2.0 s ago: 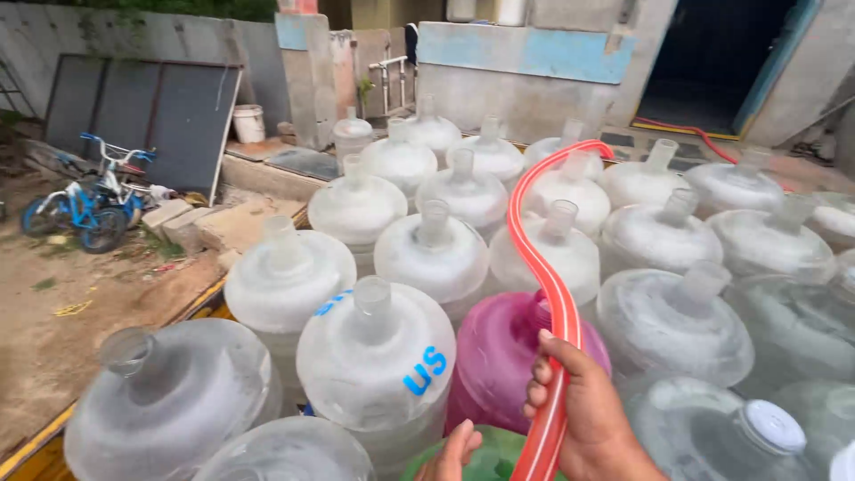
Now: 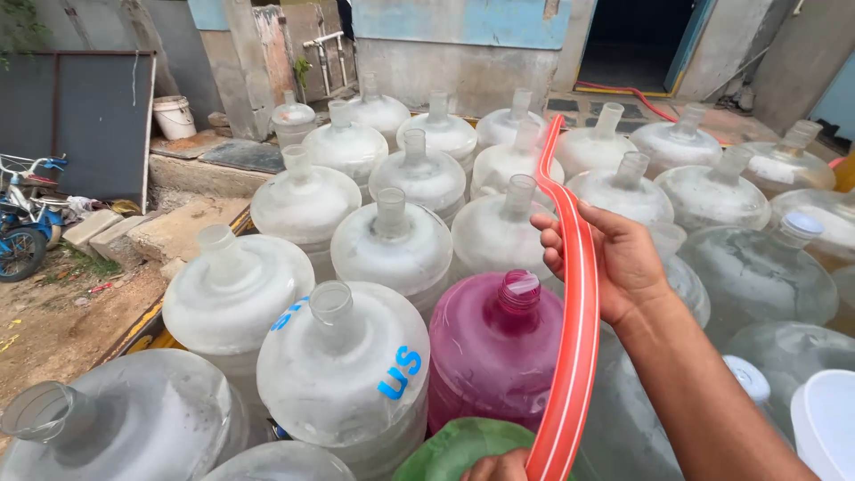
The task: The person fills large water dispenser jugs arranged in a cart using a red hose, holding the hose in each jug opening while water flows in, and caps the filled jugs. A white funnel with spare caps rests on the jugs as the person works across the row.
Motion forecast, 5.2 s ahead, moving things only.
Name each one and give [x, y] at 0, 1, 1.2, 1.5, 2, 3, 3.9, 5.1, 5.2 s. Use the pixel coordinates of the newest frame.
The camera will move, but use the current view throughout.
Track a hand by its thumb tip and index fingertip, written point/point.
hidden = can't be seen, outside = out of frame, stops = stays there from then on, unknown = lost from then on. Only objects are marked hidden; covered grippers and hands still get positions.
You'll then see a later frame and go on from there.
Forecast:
red hose with white stripes: [578, 254] [595, 277] [595, 287] [597, 279] [581, 271] [594, 283] [586, 274] [576, 277] [575, 275]
right hand: [586, 198]/[549, 208] [601, 234]/[572, 234] [599, 227]/[568, 233] [597, 227]/[564, 236] [596, 228]/[559, 236] [604, 229]/[568, 256] [594, 240]/[562, 248] [582, 239]/[562, 249] [581, 239]/[563, 250]

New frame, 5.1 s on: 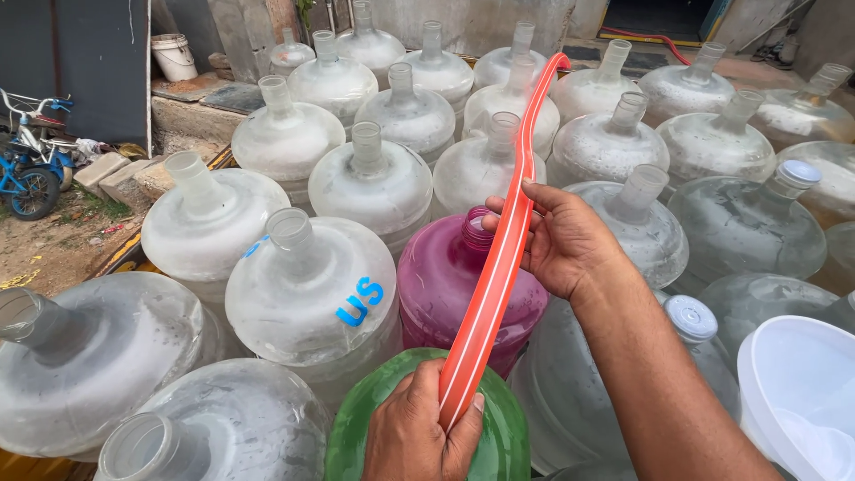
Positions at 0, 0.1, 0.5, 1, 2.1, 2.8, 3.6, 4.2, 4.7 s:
red hose with white stripes: [514, 220] [514, 219] [515, 218] [513, 223] [507, 220] [504, 218] [496, 207] [505, 216] [505, 207]
clear plastic jug cap: [480, 220] [480, 220] [480, 220] [480, 220] [480, 220] [480, 220] [480, 220] [480, 220] [457, 171]
left hand: [476, 398]/[457, 365] [476, 397]/[457, 366] [479, 395]/[460, 363] [479, 394]/[459, 362] [481, 394]/[459, 362] [470, 395]/[447, 353] [467, 395]/[444, 352] [452, 280]/[457, 265] [464, 177]/[456, 183]
right hand: [527, 181]/[510, 193] [526, 181]/[510, 193] [525, 184]/[506, 196] [523, 187]/[506, 197] [514, 185]/[485, 207] [505, 187]/[487, 204] [527, 172]/[485, 198] [520, 191]/[499, 209] [512, 192]/[495, 213]

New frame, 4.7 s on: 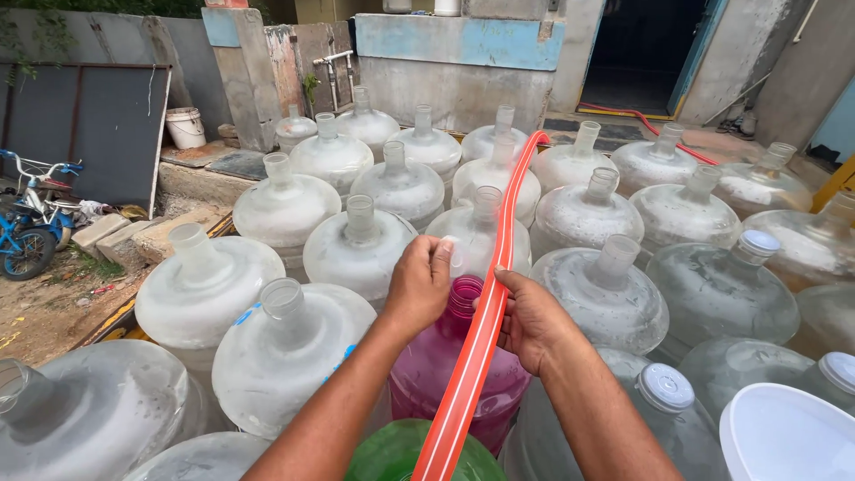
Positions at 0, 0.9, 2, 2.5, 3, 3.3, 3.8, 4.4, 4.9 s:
red hose with white stripes: [496, 283] [495, 309] [488, 300] [490, 304] [488, 302] [488, 301] [474, 296] [477, 287] [478, 285]
clear plastic jug cap: [452, 251] outside outside outside outside outside [384, 480] [392, 432] [406, 427]
left hand: [458, 258]/[451, 261] outside/[397, 467] [369, 465]/[384, 462] outside/[391, 467] outside/[399, 474] outside/[398, 475] [410, 474]/[400, 455] [421, 421]/[426, 398] [432, 410]/[432, 396]
right hand: [501, 270]/[487, 288] [499, 276]/[490, 291] [493, 272]/[481, 287] [495, 277]/[480, 294] [493, 277]/[479, 296] [490, 275]/[479, 293] [481, 265]/[467, 281] [485, 243]/[459, 252] [481, 247]/[460, 259]

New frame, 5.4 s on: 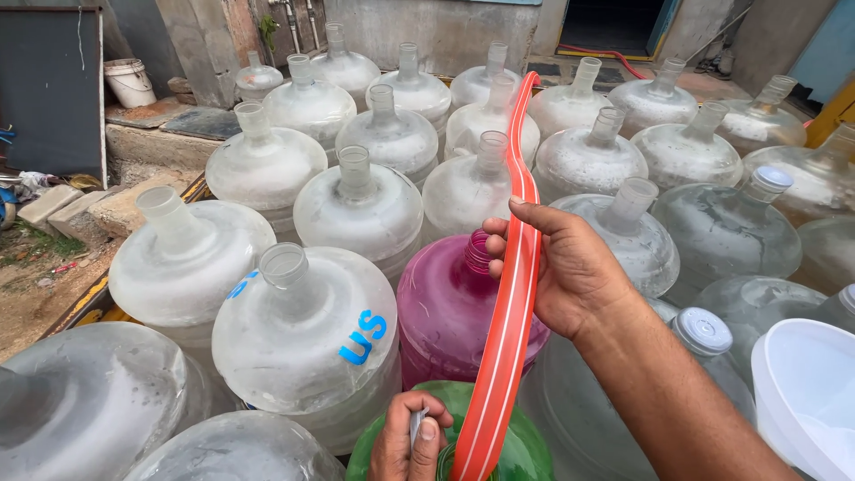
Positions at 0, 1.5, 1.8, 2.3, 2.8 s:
clear plastic jug cap: [418, 426] [399, 421] [409, 420] [426, 426] [423, 424]
left hand: [430, 412]/[440, 410] [363, 385]/[394, 382] [375, 384]/[408, 378] [409, 397]/[441, 400] [409, 398]/[436, 398]
right hand: [517, 199]/[493, 223] [527, 195]/[498, 222] stops

